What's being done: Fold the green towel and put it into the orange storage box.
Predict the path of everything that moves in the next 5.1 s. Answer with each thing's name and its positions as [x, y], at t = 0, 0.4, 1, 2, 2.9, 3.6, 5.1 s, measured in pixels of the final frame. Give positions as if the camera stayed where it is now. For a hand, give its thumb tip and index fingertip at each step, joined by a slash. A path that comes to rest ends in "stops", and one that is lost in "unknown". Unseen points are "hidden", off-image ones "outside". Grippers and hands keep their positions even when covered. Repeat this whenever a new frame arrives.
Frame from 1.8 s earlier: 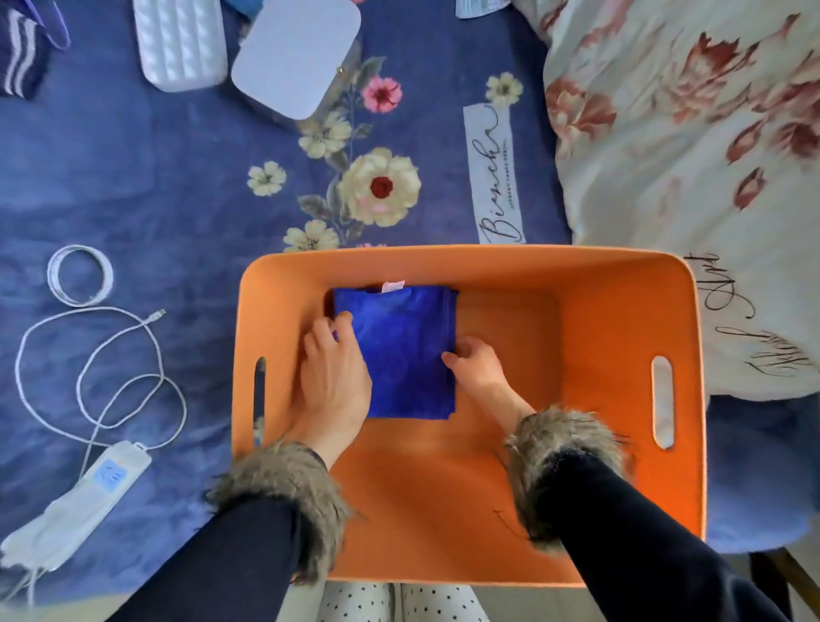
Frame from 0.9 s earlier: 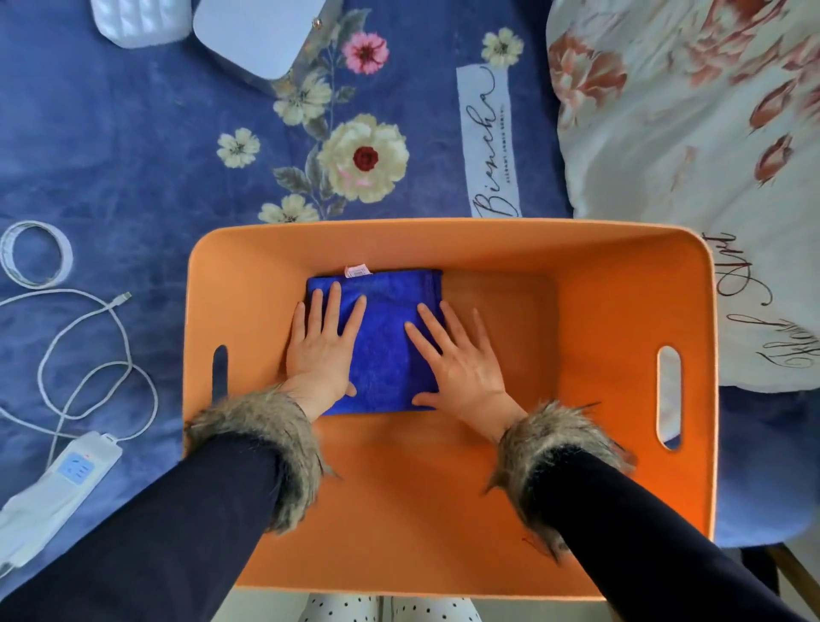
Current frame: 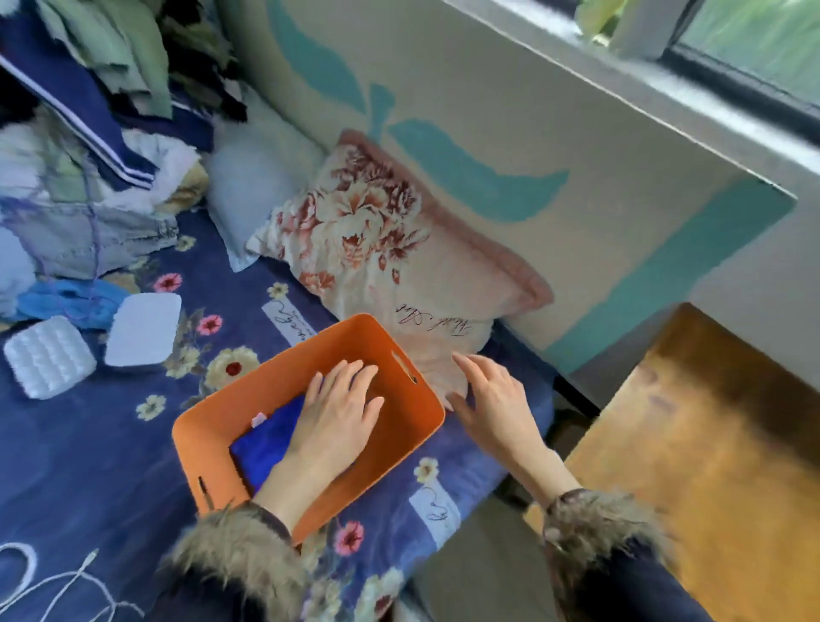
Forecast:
left hand: [378, 389]/[373, 356] [608, 552]/[625, 510] unknown
right hand: [445, 389]/[451, 347] outside unknown

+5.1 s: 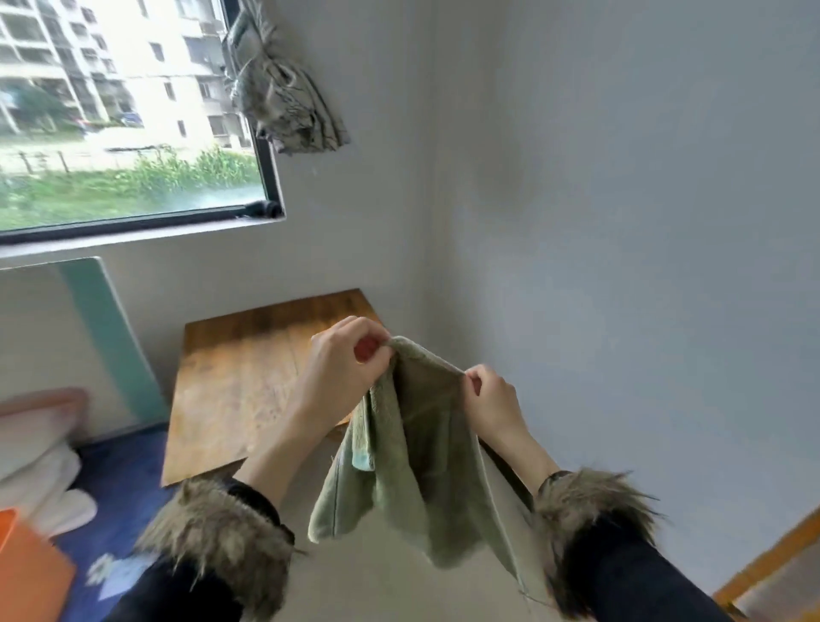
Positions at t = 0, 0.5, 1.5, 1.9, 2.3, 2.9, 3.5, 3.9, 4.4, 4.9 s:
green striped towel: [416, 451] [274, 396] [273, 339] [269, 359] [270, 374] [263, 372] [259, 377] [253, 374] [279, 370] [290, 368]
left hand: [383, 350]/[389, 348] [217, 328]/[216, 326] [232, 318]/[230, 320] [235, 345]/[235, 341] [242, 365]/[240, 358] [242, 368]/[240, 355] [240, 372]/[234, 362] [225, 371]/[223, 362] [272, 370]/[272, 359] [290, 377]/[286, 359]
right hand: [462, 376]/[459, 389] [316, 310]/[321, 321] [281, 300]/[283, 305] [277, 327]/[280, 324] [272, 362]/[278, 354] [264, 363]/[270, 351] [249, 377]/[255, 356] [248, 368]/[248, 358] [320, 351]/[328, 349] [337, 343]/[341, 345]

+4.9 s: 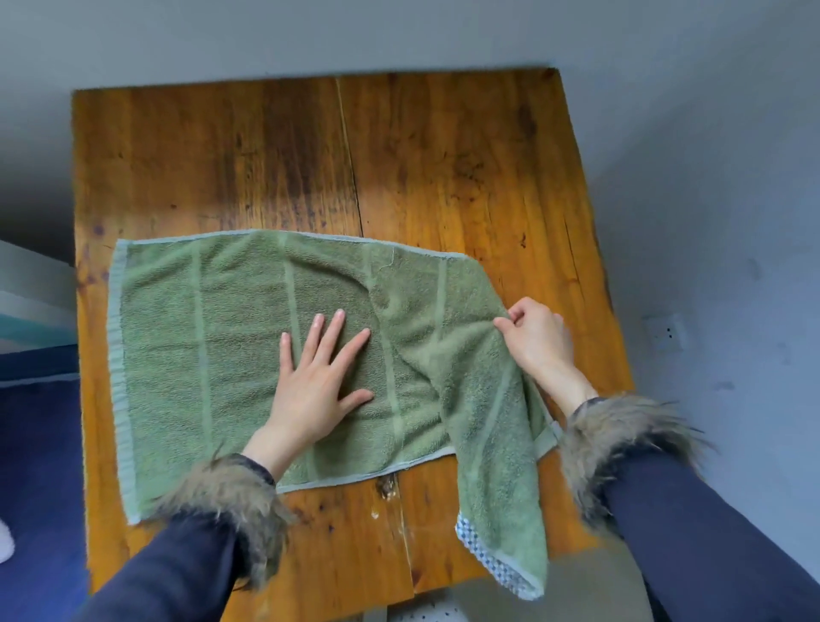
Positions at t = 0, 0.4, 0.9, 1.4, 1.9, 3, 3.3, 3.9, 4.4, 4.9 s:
green striped towel: [372, 359] [368, 342] [377, 345] [373, 333] [382, 343] [373, 345] [360, 354] [317, 349] [326, 341] [349, 341]
left hand: [372, 389]/[364, 324] [354, 375]/[357, 316] [402, 398]/[373, 326] [399, 386]/[367, 317] [399, 409]/[379, 309] [222, 334]/[205, 297] [203, 338]/[178, 294] [219, 304]/[209, 257] [256, 304]/[240, 259] [474, 417]/[469, 356]
right hand: [497, 313]/[506, 322] [536, 272]/[524, 273] [540, 314]/[542, 317] [534, 261]/[539, 236] [523, 275]/[548, 262] [379, 314]/[393, 262] [287, 304]/[308, 252] [275, 273]/[303, 225] [315, 289]/[331, 239] [524, 394]/[538, 348]

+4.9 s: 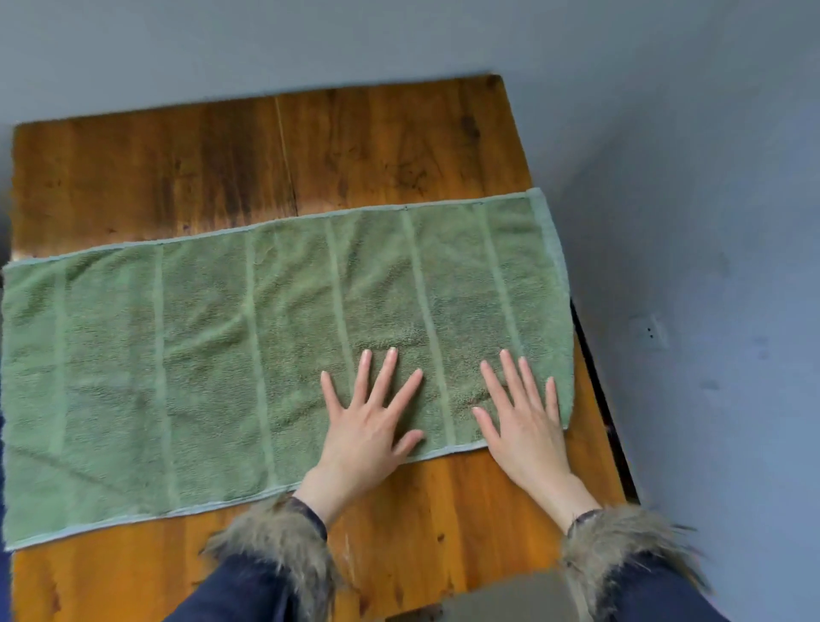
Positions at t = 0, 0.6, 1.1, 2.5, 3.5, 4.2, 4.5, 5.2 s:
green striped towel: [288, 357] [334, 354] [349, 350] [311, 349] [173, 393] [205, 372] [256, 368] [343, 422]
left hand: [423, 430]/[416, 366] [435, 432]/[420, 358] [467, 427]/[465, 369] [473, 368]/[471, 376] [22, 502]/outside [106, 451]/[84, 433] [160, 397]/[142, 369] [222, 382]/[217, 368]
right hand: [475, 403]/[489, 355] [571, 364]/[572, 379] [597, 351]/[582, 371] [544, 208]/[536, 219] [40, 275]/[48, 284] [197, 309]/[212, 261] [295, 320]/[321, 285] [430, 313]/[431, 293]

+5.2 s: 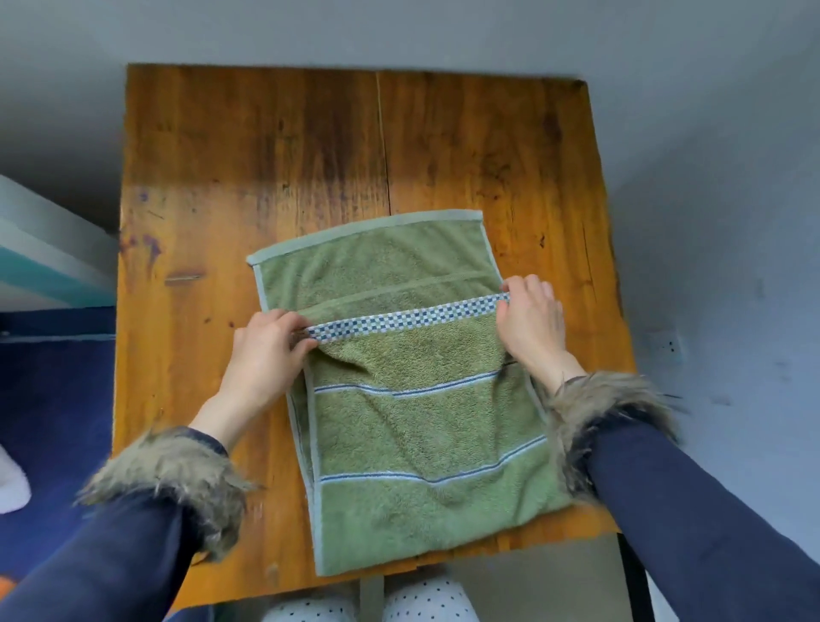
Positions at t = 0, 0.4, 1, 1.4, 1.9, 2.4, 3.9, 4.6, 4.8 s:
green striped towel: [410, 387] [413, 388] [415, 373] [408, 366] [408, 364] [413, 364] [344, 19] [365, 185] outside
left hand: [313, 336]/[307, 323] [317, 331]/[315, 336] [254, 272]/[256, 284] [268, 259]/[262, 262] [279, 265]/[276, 266] [283, 284]/[283, 277] outside outside outside
right hand: [506, 297]/[506, 280] [494, 313]/[507, 310] [503, 215]/[503, 213] [471, 210]/[472, 215] [462, 222]/[464, 222] [471, 222]/[473, 224] outside outside outside

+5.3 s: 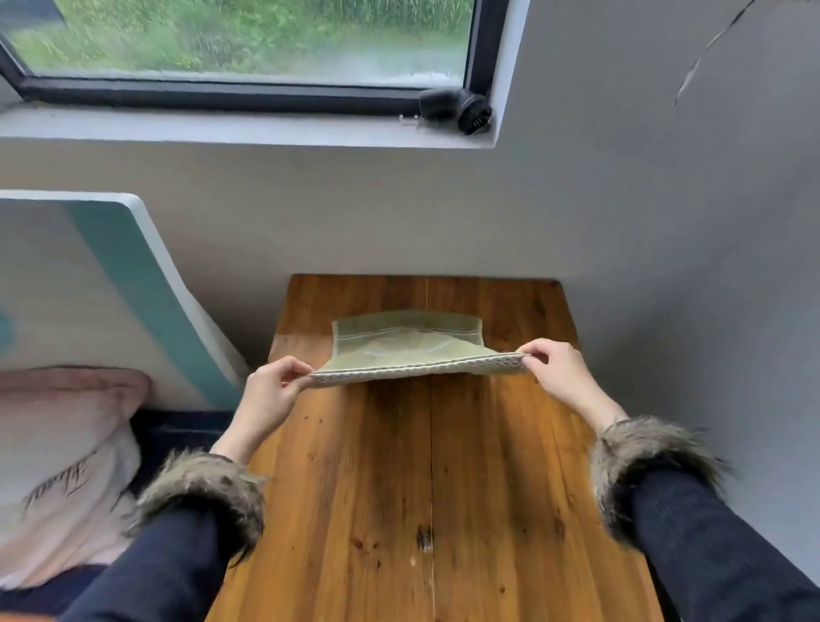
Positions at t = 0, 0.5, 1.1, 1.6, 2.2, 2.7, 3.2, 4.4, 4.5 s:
green striped towel: [410, 349] [417, 447] [413, 421] stops
left hand: [312, 378]/[315, 377] [323, 483]/[323, 490] [332, 384]/[333, 386] [341, 376]/[341, 376] [355, 387]/[350, 368] [381, 410]/[379, 388] [373, 434]/[369, 407] [344, 423]/[334, 426] [345, 423]/[334, 422]
right hand: [524, 357]/[515, 356] [520, 467]/[518, 472] [493, 377]/[492, 378] [488, 372]/[486, 372] [473, 363]/[478, 351] [454, 407]/[460, 381] [457, 423]/[462, 396] [387, 441]/[398, 405] [387, 441]/[399, 406]

